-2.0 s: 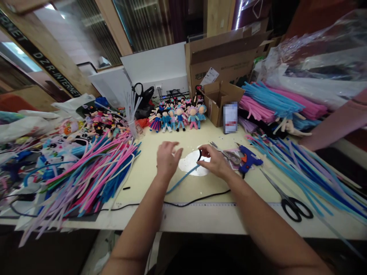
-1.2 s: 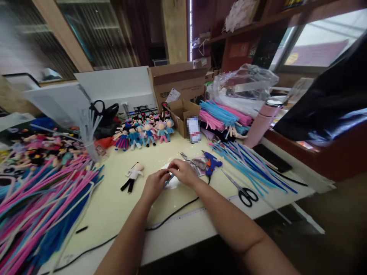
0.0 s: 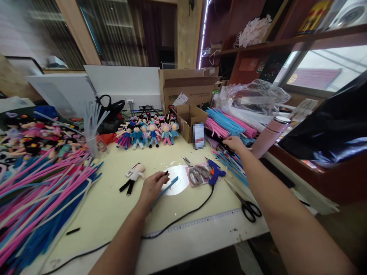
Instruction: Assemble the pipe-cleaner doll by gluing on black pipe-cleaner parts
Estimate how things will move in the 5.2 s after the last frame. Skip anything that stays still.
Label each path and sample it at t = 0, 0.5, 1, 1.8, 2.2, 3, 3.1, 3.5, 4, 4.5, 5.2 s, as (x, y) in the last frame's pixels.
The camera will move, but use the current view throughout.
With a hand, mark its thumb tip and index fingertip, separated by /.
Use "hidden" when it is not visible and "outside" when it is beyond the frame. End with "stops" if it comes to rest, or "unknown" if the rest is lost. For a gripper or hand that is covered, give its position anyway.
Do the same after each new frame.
short black pipe-cleaner piece: (166, 173) (170, 170) hidden hidden (210, 153) hidden hidden hidden hidden hidden hidden
bunch of long black pipe cleaners: (221, 143) (227, 150) (228, 145) (272, 171) (246, 182) (171, 237) (167, 244) (168, 256) (171, 255) (184, 244) (190, 251)
left hand: (168, 176)/(169, 176) (173, 172)/(175, 176) (220, 139)/(223, 142) (216, 135)/(217, 136) (212, 154)/(215, 158) (169, 191)/(172, 195) (175, 196)/(179, 202) (187, 212)/(188, 215) (190, 212)/(193, 218) (184, 200)/(184, 192) (186, 196)/(186, 190)
right hand: (223, 141)/(224, 144) (229, 150)/(232, 151) (230, 147)/(233, 149) (286, 185)/(290, 192) (254, 199)/(254, 201) (184, 257)/(184, 262) (193, 226)/(187, 222) (189, 196)/(187, 198) (190, 197)/(189, 197) (188, 196)/(189, 198) (186, 199)/(186, 202)

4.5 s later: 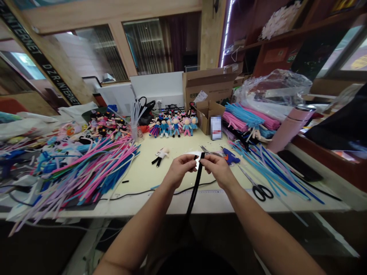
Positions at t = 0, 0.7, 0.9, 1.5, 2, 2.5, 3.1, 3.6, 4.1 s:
bunch of long black pipe cleaners: (195, 189) (199, 194) (192, 192) (192, 193) (193, 191) (184, 192) (182, 189) stops
left hand: (197, 162)/(198, 159) (199, 159)/(199, 158) (199, 159)/(198, 159) (199, 159)/(197, 160) (199, 159)/(197, 159) (199, 166)/(200, 168) (196, 166)/(194, 167) (195, 165)/(192, 167) (191, 167)/(187, 167)
right hand: (200, 159)/(201, 164) (198, 161)/(198, 165) (198, 161)/(200, 165) (197, 162)/(198, 166) (197, 163)/(198, 164) (199, 159)/(202, 160) (195, 159)/(198, 161) (193, 158)/(195, 161) (211, 159)/(212, 156)

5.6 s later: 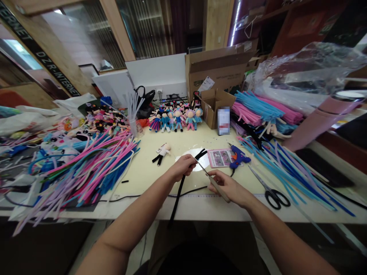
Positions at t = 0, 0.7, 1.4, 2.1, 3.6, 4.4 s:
bunch of long black pipe cleaners: (181, 188) (180, 189) (185, 194) (181, 195) (177, 193) (182, 179)
large scissors with beige handles: (213, 180) (213, 182) (220, 184) (213, 172) (216, 170) (220, 185)
left hand: (198, 161)/(193, 162) (198, 162)/(194, 164) (206, 166)/(202, 168) (202, 173)/(202, 176) (201, 180)/(201, 185) (200, 162)/(202, 165)
right hand: (207, 186)/(206, 177) (206, 186)/(206, 176) (212, 184)/(213, 181) (204, 174)/(208, 164) (208, 173)/(212, 163) (212, 185)/(212, 180)

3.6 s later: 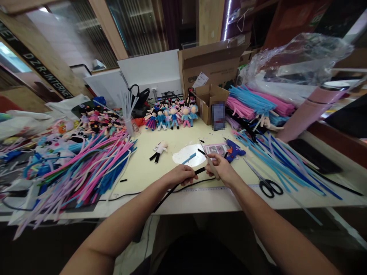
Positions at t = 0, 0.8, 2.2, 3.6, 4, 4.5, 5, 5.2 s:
bunch of long black pipe cleaners: (174, 188) (179, 174) (178, 177) (175, 183) (174, 183) (177, 185) (180, 182) (181, 182)
large scissors with beige handles: (210, 163) (215, 177) (213, 182) (214, 178) (213, 171) (209, 167) (215, 162) (215, 163)
left hand: (197, 174)/(198, 180) (196, 157)/(198, 160) (196, 162)/(198, 166) (198, 163)/(197, 167) (198, 166)/(199, 162) (203, 176)/(202, 165) (196, 175)/(196, 179) (197, 173)/(196, 179)
right hand: (204, 167)/(207, 157) (208, 179)/(208, 174) (205, 183)/(207, 178) (206, 175)/(210, 177) (203, 174)/(205, 167) (201, 173)/(202, 162) (206, 165)/(211, 156) (206, 163)/(211, 155)

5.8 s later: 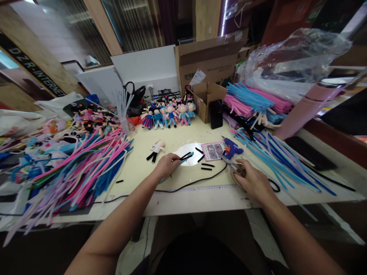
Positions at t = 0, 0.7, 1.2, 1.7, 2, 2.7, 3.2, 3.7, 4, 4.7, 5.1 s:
bunch of long black pipe cleaners: (175, 163) (173, 168) (177, 175) (178, 176) stops
large scissors with beige handles: (236, 166) (236, 184) (217, 188) (211, 186) (211, 185) (212, 185) (212, 185) (211, 187) (213, 191) stops
left hand: (180, 161)/(181, 162) (180, 162)/(182, 163) (187, 165)/(187, 165) (190, 166)/(190, 165) (190, 167)/(192, 167) (191, 168)/(193, 168) (191, 168)/(193, 169) (192, 169)/(193, 170) stops
right hand: (236, 173)/(234, 162) (235, 184)/(233, 175) (209, 187)/(208, 178) (204, 186)/(202, 179) (204, 186)/(202, 178) (205, 187)/(203, 178) (205, 187)/(203, 179) (204, 189)/(203, 180) (205, 192)/(205, 184) stops

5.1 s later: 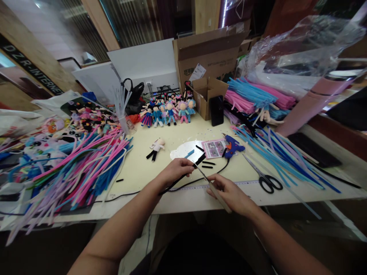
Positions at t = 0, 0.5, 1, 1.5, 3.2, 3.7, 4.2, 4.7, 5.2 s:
pipe-cleaner doll with white top and black legs: (156, 147) (156, 147) (156, 147) (156, 147) (156, 147) (156, 148) (158, 145) (184, 145) (189, 144)
bunch of long black pipe cleaners: (179, 177) (178, 178) (179, 178) (179, 177) hidden (187, 150) (187, 150) (187, 150) hidden
large scissors with beige handles: (214, 190) (216, 190) (215, 190) (215, 189) (264, 170) (267, 168) (270, 166) (274, 164) (274, 164)
left hand: (194, 169)/(195, 171) (195, 171)/(195, 172) (195, 170)/(194, 172) (195, 170)/(194, 172) (191, 141)/(191, 138) (152, 145)/(148, 149) (162, 145)/(157, 142) (179, 136)/(188, 141) (175, 138)/(188, 144)
right hand: (206, 190)/(206, 183) (207, 190)/(207, 182) (207, 189)/(206, 183) (207, 189)/(206, 183) (266, 174)/(268, 165) unknown

